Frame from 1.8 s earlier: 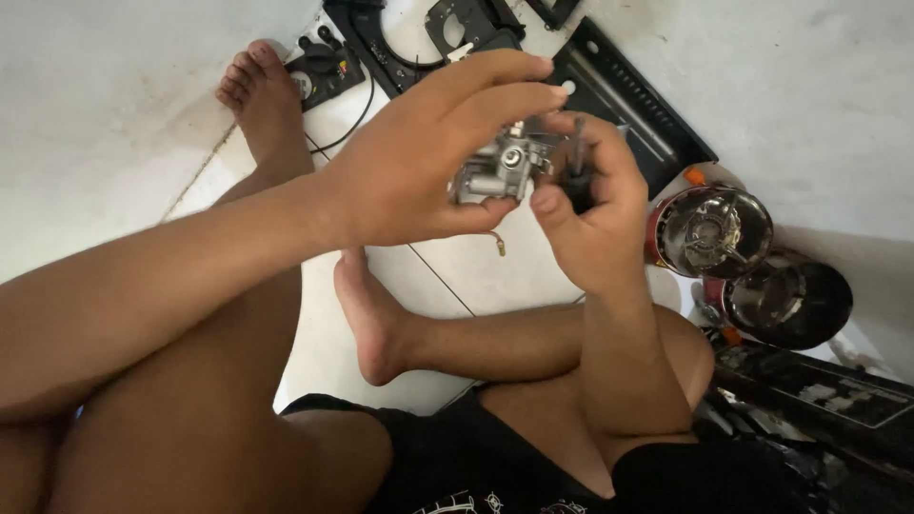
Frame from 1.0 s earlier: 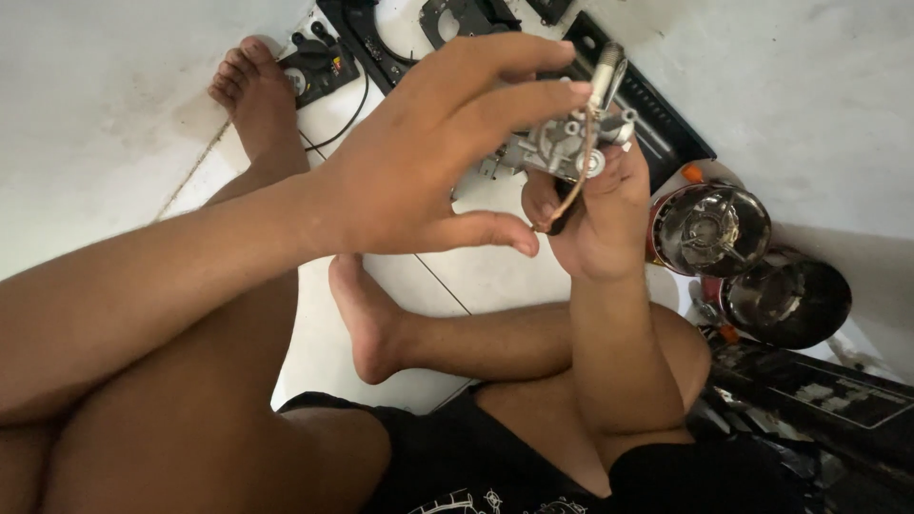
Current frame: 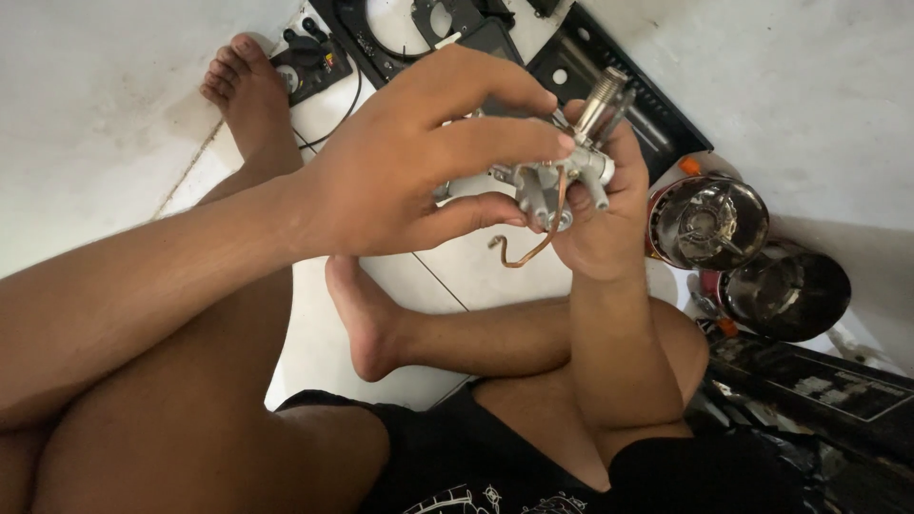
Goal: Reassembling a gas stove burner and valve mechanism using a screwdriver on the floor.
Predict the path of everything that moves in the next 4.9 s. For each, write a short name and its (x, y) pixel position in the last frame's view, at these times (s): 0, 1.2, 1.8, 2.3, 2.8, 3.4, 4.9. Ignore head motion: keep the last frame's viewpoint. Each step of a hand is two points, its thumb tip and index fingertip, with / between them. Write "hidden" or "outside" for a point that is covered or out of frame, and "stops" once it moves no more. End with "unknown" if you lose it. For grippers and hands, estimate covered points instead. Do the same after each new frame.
silver gas valve assembly with copper tube: (566, 168) (451, 78) (451, 107) (442, 91) (426, 122) (429, 126) (386, 254)
black-handled screwdriver: (583, 150) (553, 161) (529, 171) (532, 176) (527, 162) (531, 164) (516, 226)
left hand: (528, 217)/(561, 150) (478, 131)/(507, 112) (483, 120)/(496, 102) (411, 58)/(425, 50) (479, 131)/(499, 107) (471, 126)/(492, 93) (437, 257)/(440, 278)
right hand: (581, 194)/(576, 113) (556, 170)/(547, 125) (519, 182)/(523, 121) (540, 182)/(541, 120) (520, 177)/(521, 114) (511, 175)/(512, 120) (515, 238)/(470, 242)

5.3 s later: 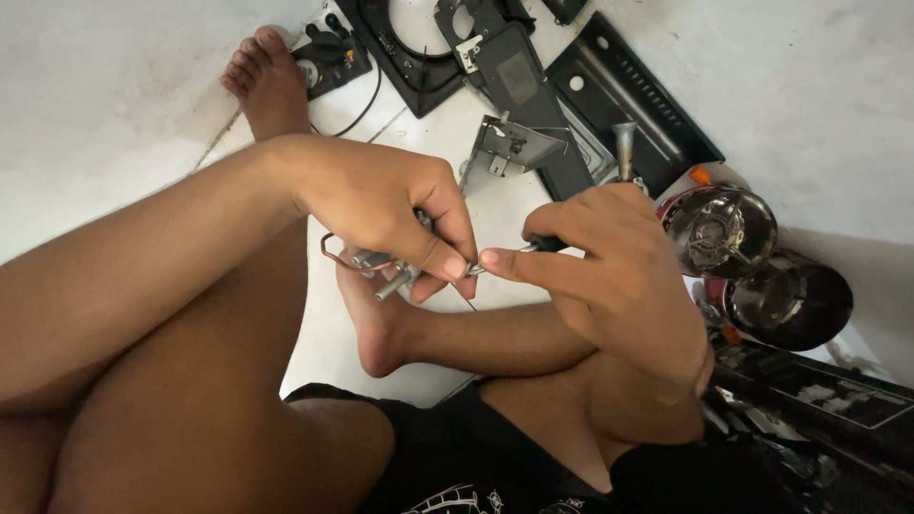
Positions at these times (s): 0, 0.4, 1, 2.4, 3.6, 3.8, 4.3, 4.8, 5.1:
silver gas valve assembly with copper tube: (400, 260) (454, 173) (451, 143) (462, 161) (467, 133) (461, 134) (446, 144) (441, 150) (440, 152)
black-handled screwdriver: (534, 246) (587, 212) (560, 190) (588, 183) (561, 189) (556, 184) (555, 195) (554, 204) (555, 206)
left hand: (456, 280)/(447, 301) (499, 205)/(525, 192) (513, 145)/(533, 113) (520, 187)/(540, 182) (517, 133)/(532, 102) (509, 132)/(525, 115) (496, 164)/(512, 152) (488, 172)/(493, 180) (487, 179)/(493, 191)
right hand: (543, 256)/(488, 261) (561, 222)/(580, 178) (530, 203)/(550, 146) (565, 197)/(575, 148) (533, 193)/(545, 136) (528, 192)/(535, 138) (525, 201)/(525, 147) (526, 208)/(525, 160) (527, 213)/(526, 165)

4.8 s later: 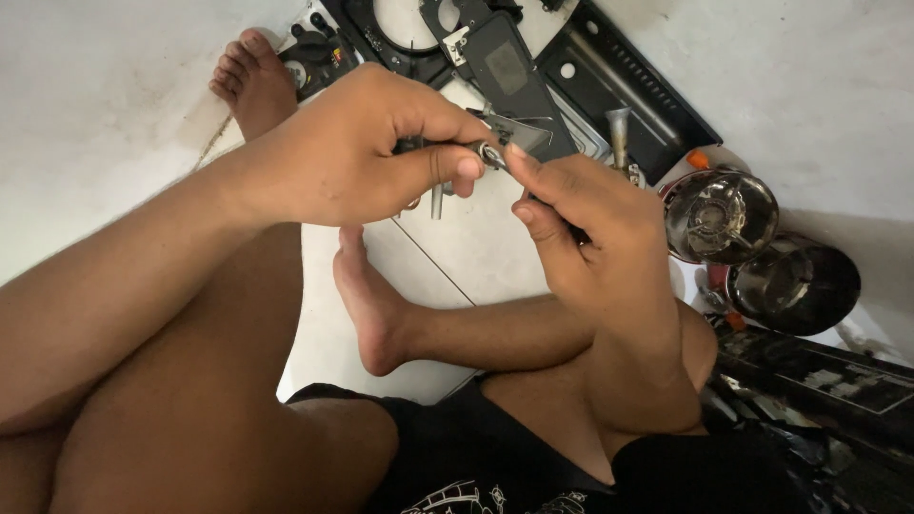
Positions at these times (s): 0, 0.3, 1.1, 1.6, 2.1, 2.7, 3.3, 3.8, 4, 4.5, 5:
silver gas valve assembly with copper tube: (420, 148) (420, 151) (427, 136) (432, 136) (427, 145) (408, 192) (422, 148) (421, 151) (423, 154) (424, 180) (404, 237)
black-handled screwdriver: (540, 198) (542, 200) (552, 188) (555, 192) (548, 205) (541, 225) (590, 187) (558, 206) (558, 206) (553, 220) (563, 214)
left hand: (468, 169)/(476, 177) (469, 176)/(477, 188) (490, 154)/(503, 128) (490, 152)/(476, 131) (484, 178)/(469, 153) (457, 201)/(461, 211) (485, 188)/(484, 163) (481, 189)/(483, 172) (480, 191)/(480, 176) (479, 206)/(477, 203) (477, 230)/(460, 252)
right hand: (513, 204)/(508, 155) (514, 209)/(508, 160) (530, 199)/(532, 146) (531, 204)/(532, 149) (526, 212)/(515, 168) (528, 231)/(507, 197) (565, 195)/(565, 145) (546, 217)/(533, 175) (546, 215)/(532, 172) (537, 217)/(520, 195) (525, 216)/(515, 223)

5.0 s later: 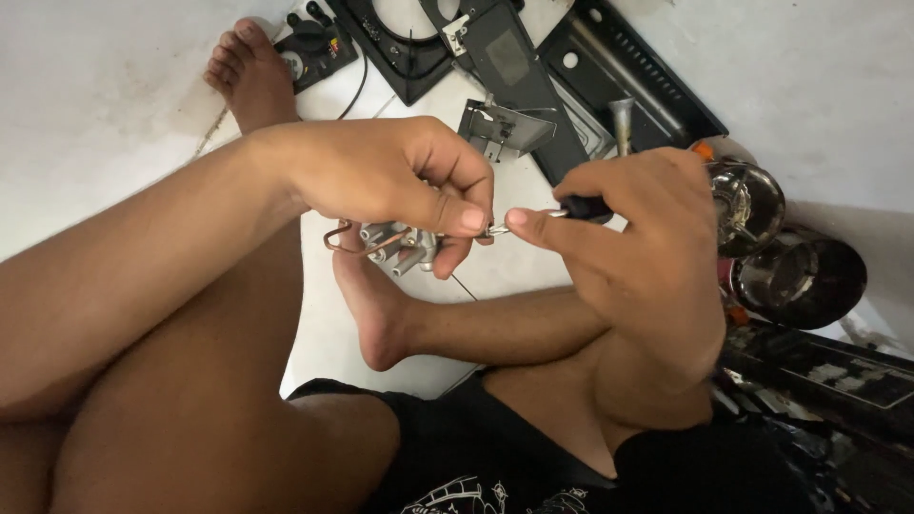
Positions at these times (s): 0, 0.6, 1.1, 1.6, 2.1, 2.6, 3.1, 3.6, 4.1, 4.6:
silver gas valve assembly with copper tube: (403, 237) (417, 130) (348, 50) (339, 104) (347, 96) (355, 89) (361, 82) stops
black-handled screwdriver: (566, 211) (567, 172) (540, 152) (634, 111) (556, 138) (566, 105) (577, 113) (587, 164) (509, 180) (507, 155)
silver sheet-metal bracket plate: (500, 131) (500, 131) (500, 131) (500, 131) (448, 139) (465, 130) (456, 143) (438, 160) (437, 194) (423, 168)
left hand: (477, 228)/(459, 250) (464, 169)/(478, 137) (384, 60)/(379, 30) (355, 124)/(366, 117) (356, 127)/(362, 118) (375, 137)/(392, 114) (436, 193)/(461, 80) (432, 164)/(456, 126) (424, 169)/(439, 168) (406, 149)/(424, 137)
right hand: (526, 213)/(516, 221) (552, 183)/(550, 137) (506, 173)/(525, 110) (593, 111)/(620, 63) (519, 160)/(520, 112) (537, 96)/(538, 95) (571, 78)/(564, 81) (570, 167)/(576, 169) (477, 201)/(484, 172) (494, 158)/(484, 147)

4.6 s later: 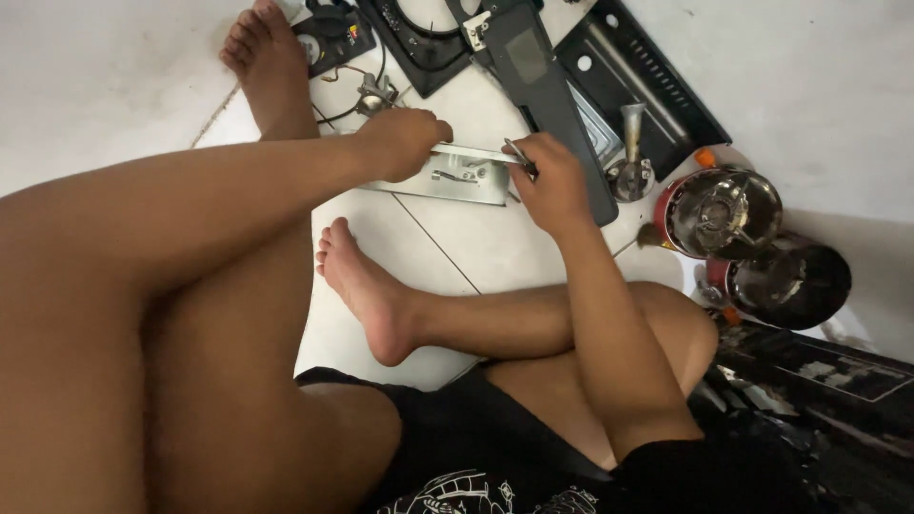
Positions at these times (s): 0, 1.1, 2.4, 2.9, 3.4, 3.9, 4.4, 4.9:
black-handled screwdriver: (526, 163) (579, 140) (537, 158) (549, 143) (559, 133) (557, 132) (551, 141) (559, 164)
silver sheet-metal bracket plate: (443, 171) (435, 151) hidden (418, 116) stops
red camping stove with metal windshield: (781, 280) (781, 280) (781, 280) (781, 280) (815, 278) (839, 281) (855, 281) (761, 197)
left hand: (424, 151)/(442, 141) (403, 130)/(403, 126) (516, 170)/(551, 115) (698, 229)/(733, 219) (764, 266)/(754, 285) (804, 282)/(822, 290) (832, 283)/(852, 283) (691, 206)/(716, 185)
right hand: (512, 165)/(504, 154) (547, 162)/(583, 114) (519, 168)/(528, 169) (533, 151)/(538, 151) (541, 144)/(543, 145) (544, 140)/(543, 142) (538, 149)/(541, 147) (527, 146)/(527, 145)

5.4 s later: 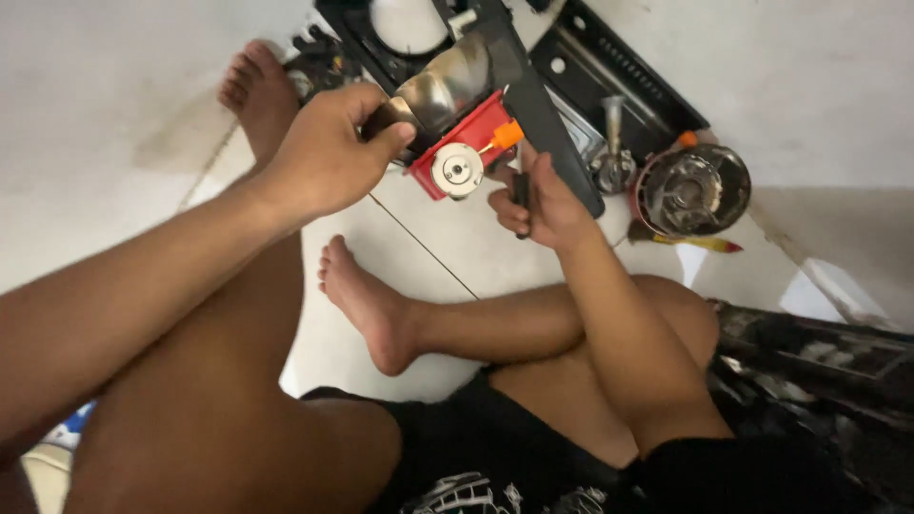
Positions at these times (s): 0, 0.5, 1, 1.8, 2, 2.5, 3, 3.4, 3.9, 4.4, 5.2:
black-handled screwdriver: (521, 188) (508, 219) (519, 221) (496, 192) (491, 186) (480, 192) (488, 183) (500, 180) (485, 202) (468, 214) (478, 180)
red camping stove with metal windshield: (443, 114) (453, 155) (453, 182) (419, 185) (401, 187) (410, 192) (417, 190) (418, 176) (410, 182) (408, 181) (409, 175)
left hand: (397, 137)/(384, 137) (427, 175)/(412, 160) (440, 204)/(410, 127) (410, 233)/(408, 136) (394, 218)/(410, 148) (397, 212)/(420, 166) (403, 223)/(430, 161) (416, 212)/(407, 122) (404, 207)/(422, 150) (423, 209)/(434, 166) (434, 204)/(438, 161)
right hand: (550, 155)/(502, 133) (525, 179)/(488, 173) (528, 156)/(498, 196) (471, 164)/(454, 144) (467, 161)/(457, 170) (457, 177)/(444, 173) (462, 172)/(456, 179) (476, 160)/(477, 174) (465, 178)/(457, 182) (452, 192)/(442, 191) (500, 197)/(475, 172)

